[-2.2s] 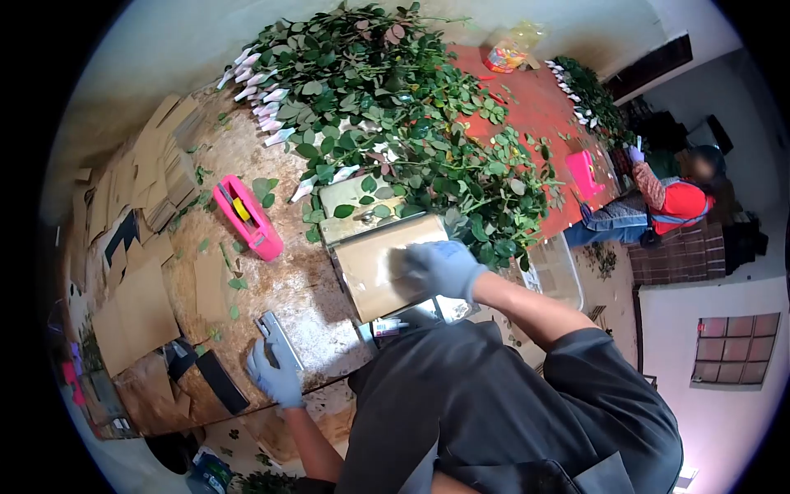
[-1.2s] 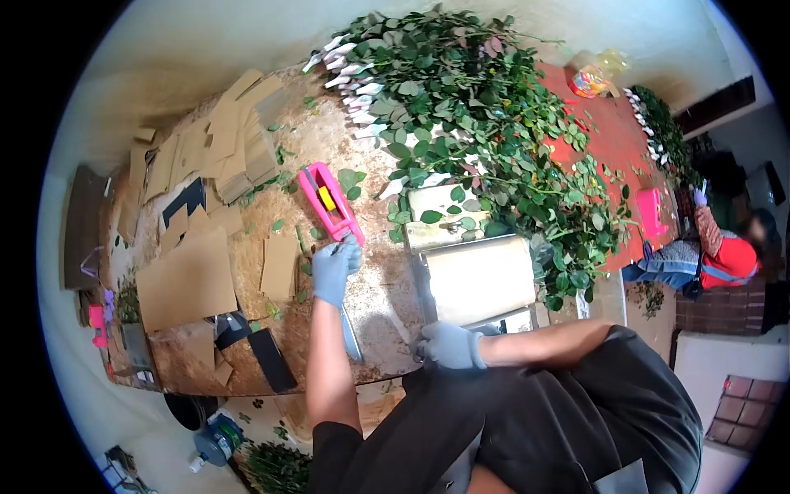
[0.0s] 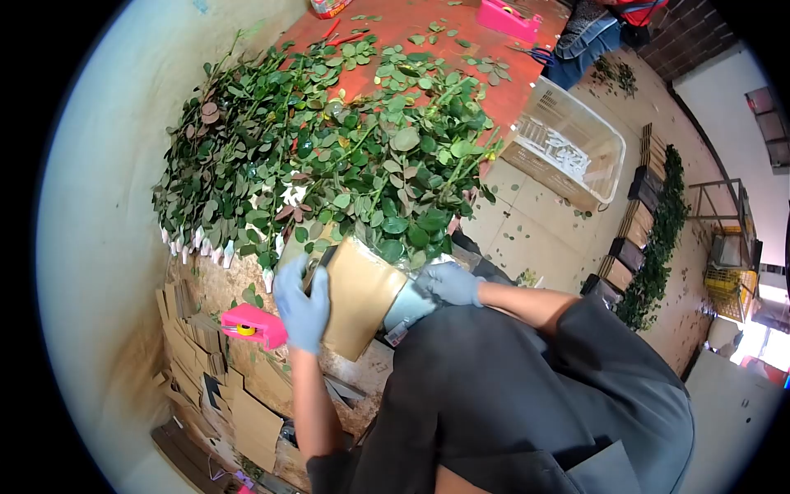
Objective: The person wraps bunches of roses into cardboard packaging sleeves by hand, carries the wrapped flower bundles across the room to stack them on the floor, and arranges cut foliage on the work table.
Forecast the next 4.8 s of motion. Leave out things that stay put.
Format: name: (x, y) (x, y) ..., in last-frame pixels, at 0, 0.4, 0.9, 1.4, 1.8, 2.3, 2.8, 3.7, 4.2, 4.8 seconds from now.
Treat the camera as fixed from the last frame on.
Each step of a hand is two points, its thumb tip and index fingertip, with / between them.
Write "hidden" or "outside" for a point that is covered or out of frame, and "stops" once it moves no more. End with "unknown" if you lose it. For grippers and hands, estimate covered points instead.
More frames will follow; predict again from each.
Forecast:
rose bundle in brown cardboard sleeve: (377, 266) (378, 259) (381, 270) (382, 337) (625, 331) (646, 318) (649, 314) (640, 317) (644, 341) (617, 342)
left hand: (327, 271)/(305, 255) (350, 310)/(314, 285) (344, 346)/(320, 332) (334, 403)/(312, 371) (462, 431)/(396, 402) (609, 323)/(613, 304) (622, 304)/(616, 283) (592, 286)/(594, 288) (637, 305)/(624, 306) (591, 318)/(594, 308)
right hand: (420, 283)/(425, 292) (420, 269)/(420, 260) (401, 252)/(394, 255) (382, 297)/(387, 281) (571, 278)/(557, 270) (606, 291)/(597, 290) (617, 292)/(609, 290) (625, 315)/(615, 316) (617, 337)/(616, 333) (602, 349)/(597, 350)

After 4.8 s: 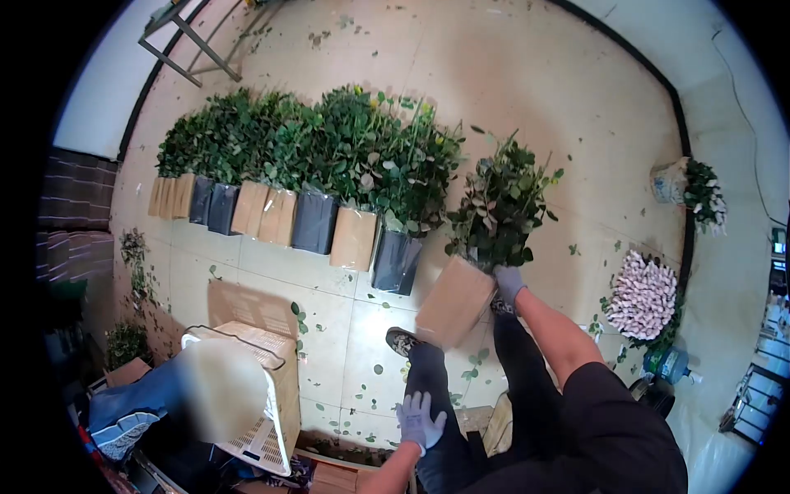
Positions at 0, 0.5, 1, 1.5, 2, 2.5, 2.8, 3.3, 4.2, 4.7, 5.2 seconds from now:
rose bundle in brown cardboard sleeve: (475, 262) (441, 245) (446, 285) stops
left hand: (441, 412)/(424, 393) (457, 400)/(437, 384) (472, 440)/(452, 432) (568, 454)/(569, 448) outside/(530, 493) outside outside outside outside outside outside
right hand: (491, 271)/(494, 274) (445, 251)/(450, 237) (502, 353)/(497, 347) (455, 356)/(457, 360) outside outside outside outside stops

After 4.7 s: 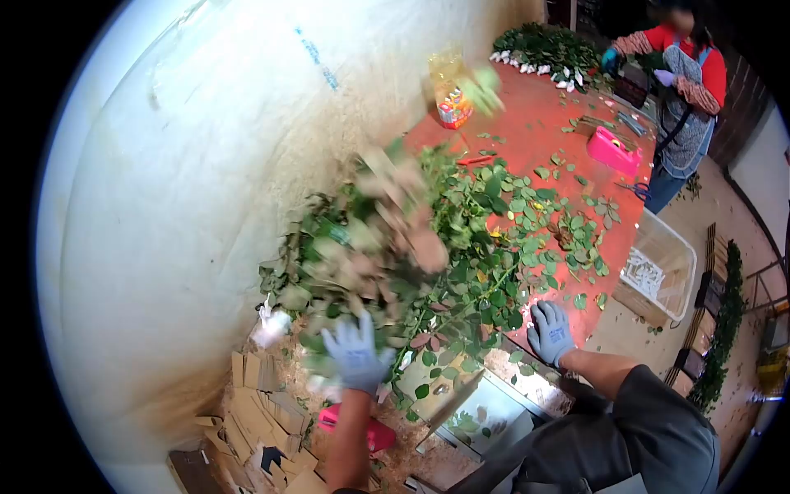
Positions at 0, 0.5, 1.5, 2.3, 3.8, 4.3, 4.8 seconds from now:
bunch of loose leafy roses with white bud sleeves: (377, 253) (411, 261) (391, 274) (409, 257) (426, 245) (437, 226) (437, 226)
left hand: (380, 351)/(358, 321) (399, 349)/(385, 312) (369, 306)/(361, 286) (332, 286)/(323, 272) (383, 322)/(364, 300) (440, 341)/(418, 308) (616, 404)/(611, 384)
right hand: (532, 331)/(536, 309) (533, 330)/(537, 308) (531, 329)/(534, 305) (531, 329)/(535, 307) (537, 332)/(543, 310) (536, 335)/(543, 310) (627, 324)/(621, 318)

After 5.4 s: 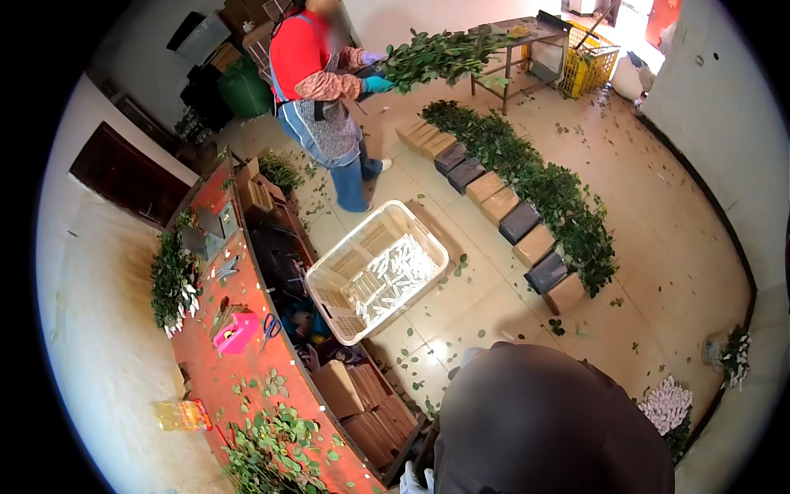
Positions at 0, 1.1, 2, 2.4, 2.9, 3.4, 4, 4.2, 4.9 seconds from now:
bunch of loose leafy roses with white bud sleeves: (269, 454) (269, 454) (269, 454) (269, 454) (269, 454) (269, 454) outside outside outside
left hand: (429, 472)/(407, 464) (505, 489)/(482, 486) (510, 484)/(485, 482) (487, 470)/(461, 466) (465, 463)/(447, 457) outside outside outside outside
right hand: (466, 368)/(466, 366) (492, 398)/(488, 393) (518, 253)/(522, 228) (484, 212)/(487, 191) (450, 274)/(452, 277) (366, 417)/(357, 411) (323, 468)/(306, 458) stops

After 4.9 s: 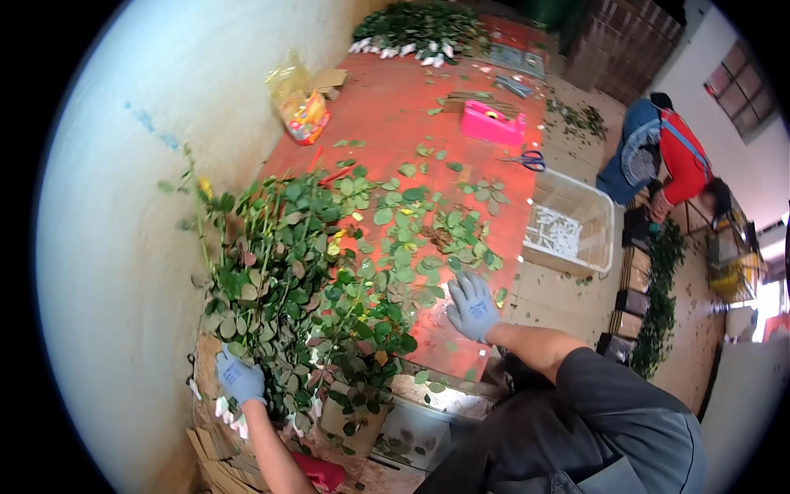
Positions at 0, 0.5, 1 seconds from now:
bunch of loose leafy roses with white bud sleeves: (259, 290) (293, 309) (292, 314)
left hand: (258, 367)/(231, 346) (319, 384)/(303, 372) (358, 385)/(360, 360)

